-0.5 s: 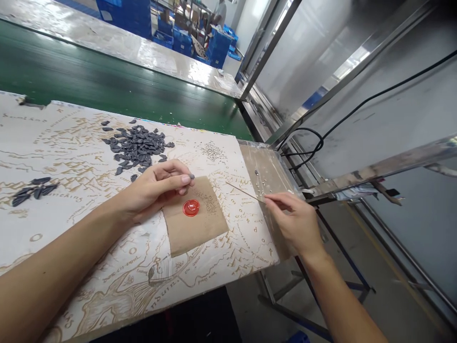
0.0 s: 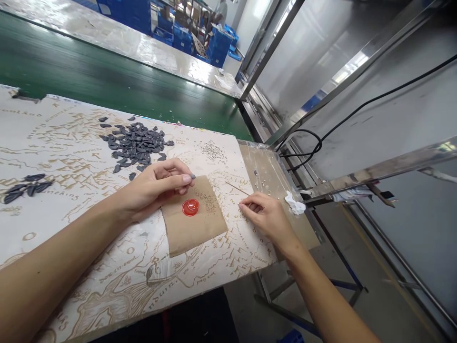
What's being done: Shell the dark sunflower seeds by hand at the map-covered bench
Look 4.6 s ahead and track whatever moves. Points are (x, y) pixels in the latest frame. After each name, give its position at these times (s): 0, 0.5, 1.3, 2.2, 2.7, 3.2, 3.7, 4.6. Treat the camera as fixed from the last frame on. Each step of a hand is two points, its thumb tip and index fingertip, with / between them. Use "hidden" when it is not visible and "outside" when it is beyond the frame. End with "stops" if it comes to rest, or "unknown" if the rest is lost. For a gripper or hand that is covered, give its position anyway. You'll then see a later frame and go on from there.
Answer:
dark seed-shaped piece: (193, 176) (193, 177) (194, 178) hidden hidden hidden (189, 174) (133, 140)
left hand: (195, 180)/(188, 179) (196, 181)/(189, 181) (196, 182)/(189, 180) (187, 174)/(186, 174) (189, 171)/(185, 179) (188, 172)/(188, 179) (190, 174)/(194, 173) (141, 123)/(133, 139)
right hand: (242, 204)/(240, 209) (242, 204)/(239, 209) (235, 205)/(231, 206) (203, 173)/(203, 173) (193, 175)/(192, 178) (192, 176)/(191, 176) (193, 173)/(193, 173) (178, 175)/(174, 180)

